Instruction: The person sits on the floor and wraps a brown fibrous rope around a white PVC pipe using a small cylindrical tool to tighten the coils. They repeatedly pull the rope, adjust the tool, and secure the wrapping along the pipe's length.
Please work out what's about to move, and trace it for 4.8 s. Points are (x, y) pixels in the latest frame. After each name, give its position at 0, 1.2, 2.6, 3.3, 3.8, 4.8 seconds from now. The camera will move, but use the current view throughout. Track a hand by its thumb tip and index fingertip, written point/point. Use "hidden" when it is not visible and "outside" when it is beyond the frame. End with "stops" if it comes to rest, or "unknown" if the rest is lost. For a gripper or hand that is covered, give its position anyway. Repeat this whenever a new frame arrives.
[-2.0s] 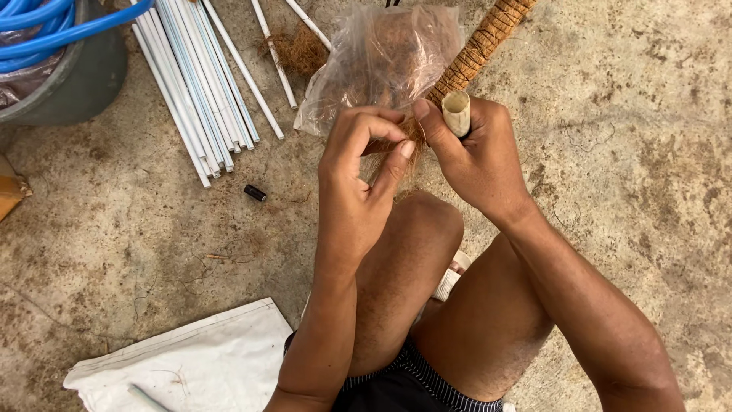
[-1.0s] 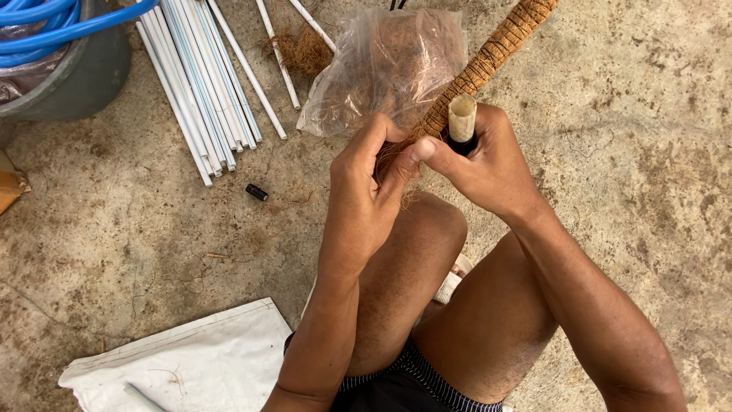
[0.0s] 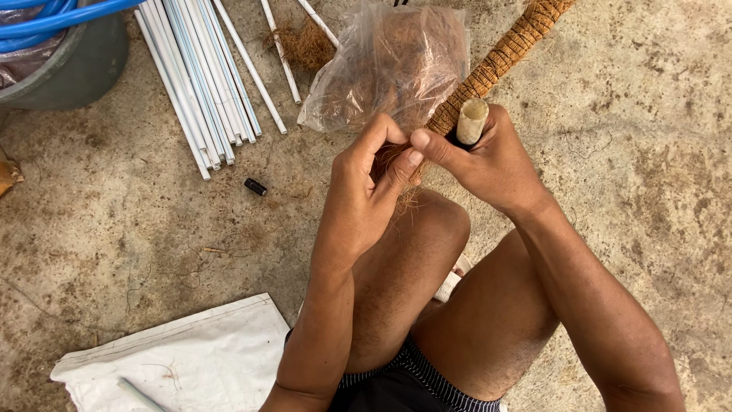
coir-wrapped white PVC pipe: (483, 77) (484, 65) (414, 90) (444, 209) (468, 303) (504, 398)
cream spool of black thread: (470, 124) (464, 104) (440, 180) (463, 286) (440, 307) (532, 297)
left hand: (422, 151)/(411, 155) (424, 148)/(404, 119) (383, 132)/(387, 164) (417, 286)/(387, 265) (402, 307)/(362, 319) (419, 380)/(396, 349)
right hand: (418, 141)/(449, 165) (424, 104)/(412, 127) (430, 158)/(430, 170) (487, 288)/(444, 258) (471, 304)/(426, 279) (481, 302)/(491, 311)

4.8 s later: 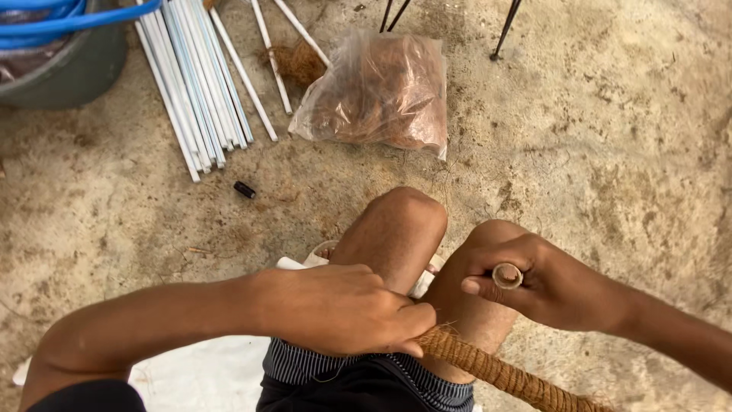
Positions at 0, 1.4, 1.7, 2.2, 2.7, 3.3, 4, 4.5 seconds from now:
coir-wrapped white PVC pipe: (486, 366) (663, 215) (693, 190) (607, 263) (533, 326) (473, 323) (488, 60) (452, 102)
cream spool of black thread: (508, 276) (448, 249) (462, 252) (468, 228) (457, 260) (414, 246) (434, 157) (435, 151)
left hand: (409, 356)/(387, 330) (419, 243)/(423, 208) (418, 234)/(427, 205) (433, 250)/(435, 237) (392, 318)/(377, 307) (357, 276)/(334, 288) (392, 182)/(397, 187) (367, 167)/(392, 177)
right hand: (463, 282)/(472, 292) (479, 242)/(433, 230) (478, 264)/(427, 238) (489, 258)/(437, 220) (444, 305)/(430, 300) (387, 261)/(390, 267) (401, 154)/(410, 167) (401, 154)/(402, 168)

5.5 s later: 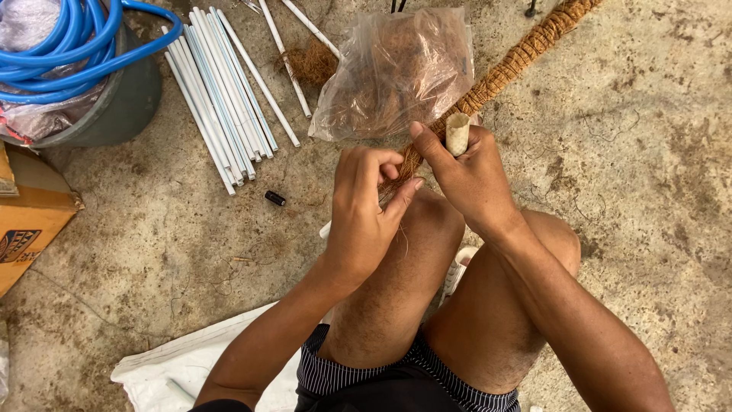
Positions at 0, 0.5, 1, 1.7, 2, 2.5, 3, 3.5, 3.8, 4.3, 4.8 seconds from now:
coir-wrapped white PVC pipe: (486, 87) (477, 96) (484, 94) (454, 103) (451, 105) (407, 104) (402, 121) (399, 124) (396, 123) (395, 132) (412, 144)
cream spool of black thread: (457, 135) (457, 134) (467, 124) (469, 112) (469, 114) (458, 138) (440, 172) (434, 173) (431, 176) (432, 183) (437, 215)
left hand: (418, 184)/(400, 163) (409, 154)/(395, 154) (410, 146)/(409, 114) (424, 147)/(416, 111) (427, 137)/(411, 121) (390, 116)/(395, 145) (386, 127)/(394, 161) (381, 134)/(401, 162) (379, 133)/(395, 166) (393, 155)/(399, 178) (392, 177)/(399, 195)
right hand: (419, 130)/(431, 168) (419, 127)/(431, 166) (427, 116)/(433, 151) (433, 106)/(441, 147) (432, 104)/(431, 142) (423, 134)/(417, 145) (427, 163)/(418, 163) (420, 165)/(416, 170) (418, 171)/(411, 167) (418, 176)/(412, 176) (417, 212)/(417, 197)

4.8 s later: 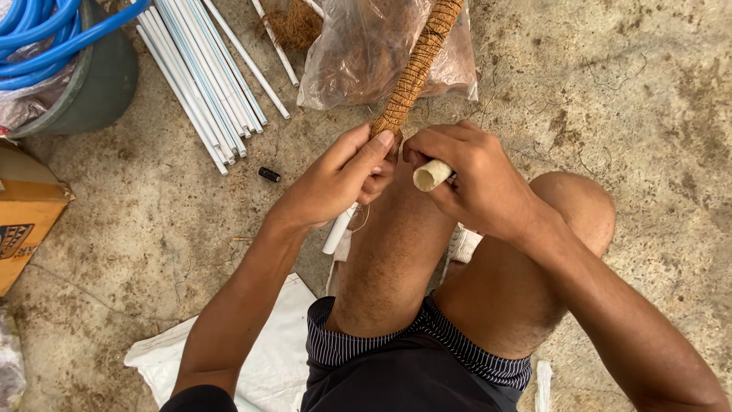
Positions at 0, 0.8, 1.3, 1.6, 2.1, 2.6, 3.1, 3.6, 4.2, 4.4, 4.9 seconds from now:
coir-wrapped white PVC pipe: (403, 98) outside (494, 289) (497, 290) (515, 347) (487, 333) (481, 309) (505, 266) (355, 114) (298, 131) (349, 117)
cream spool of black thread: (433, 175) (430, 280) (443, 300) (457, 305) (464, 290) (462, 242) (456, 260) (431, 206) (433, 183) (408, 233) (363, 280)
left hand: (383, 137)/(392, 156) (409, 261)/(383, 272) (406, 299)/(371, 304) (396, 304)/(376, 293) (395, 323)/(382, 323) (380, 304)/(361, 304) (357, 280)/(327, 288) (380, 255)/(363, 252) (345, 159)/(362, 179) (308, 191)/(320, 214) (356, 208)/(377, 211)
right hand: (412, 174)/(411, 157) (441, 244)/(422, 236) (463, 297)/(424, 280) (471, 294)/(439, 278) (462, 312)/(439, 291) (432, 279)/(439, 279) (415, 275)/(428, 261) (398, 232)/(401, 249) (395, 173)/(424, 201) (360, 209)/(390, 229) (379, 232)/(381, 240)

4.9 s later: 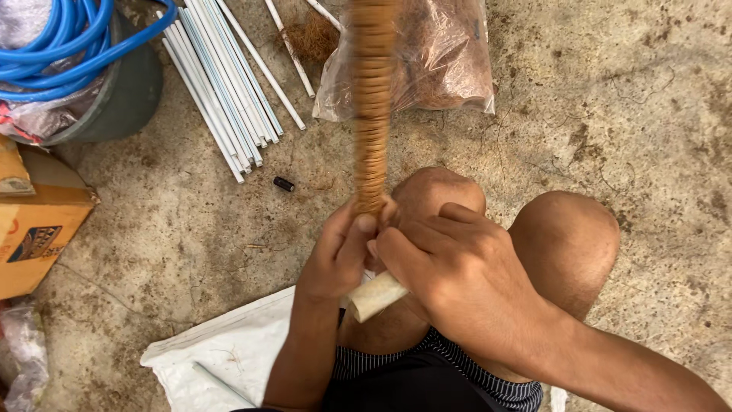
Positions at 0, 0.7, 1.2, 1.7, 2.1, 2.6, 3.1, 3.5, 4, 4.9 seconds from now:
coir-wrapped white PVC pipe: (371, 132) (621, 289) (537, 358) (474, 115) (422, 108) (446, 117) (534, 86) (571, 65) (540, 63) (486, 69)
cream spool of black thread: (380, 294) (461, 263) (415, 270) (420, 159) (431, 131) (455, 151) (507, 81) (539, 63) (511, 64) (490, 95)
left hand: (374, 221)/(393, 224) (409, 283)/(399, 285) (377, 323)/(350, 320) (383, 216)/(390, 245) (390, 166)/(399, 192) (386, 173)/(439, 207) (411, 190)/(414, 175) (411, 210)/(436, 184) (465, 179)/(445, 125) (426, 135)/(420, 123)
right hand: (397, 247)/(399, 255) (482, 291)/(445, 261) (422, 306)/(388, 246) (415, 209)/(407, 191) (403, 136)/(425, 159) (421, 167)/(435, 172) (479, 137)/(479, 128) (524, 113)/(488, 124) (487, 99)/(483, 117) (452, 79)/(464, 100)

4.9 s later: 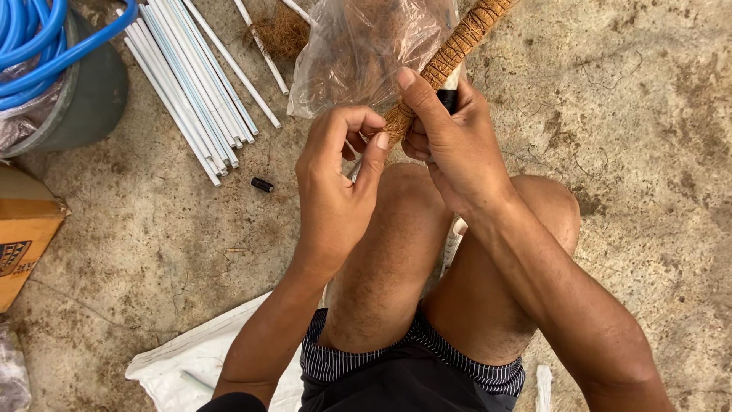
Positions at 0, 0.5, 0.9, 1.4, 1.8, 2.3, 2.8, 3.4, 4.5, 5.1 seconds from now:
coir-wrapped white PVC pipe: (441, 65) (440, 64) (451, 62) (450, 62) (451, 62) (454, 62) (404, 58) (330, 101) (433, 256) (513, 340)
cream spool of black thread: (448, 92) (450, 86) (460, 84) (460, 84) (457, 85) (455, 92) (421, 106) (402, 141) (389, 243) (392, 249)
left hand: (387, 137)/(378, 126) (392, 114)/(376, 110) (397, 138)/(393, 118) (413, 115)/(395, 116) (400, 105)/(393, 92) (409, 139)/(396, 108) (385, 121)/(388, 115) (310, 132)/(333, 160) (397, 287)/(376, 268) (368, 329)/(347, 311)
right hand: (407, 77)/(423, 98) (411, 74)/(426, 94) (423, 68)/(433, 98) (421, 66)/(431, 97) (419, 68)/(427, 92) (417, 75)/(420, 92) (427, 73)/(405, 106) (377, 146)/(384, 141) (421, 283)/(393, 249) (385, 281)/(356, 272)

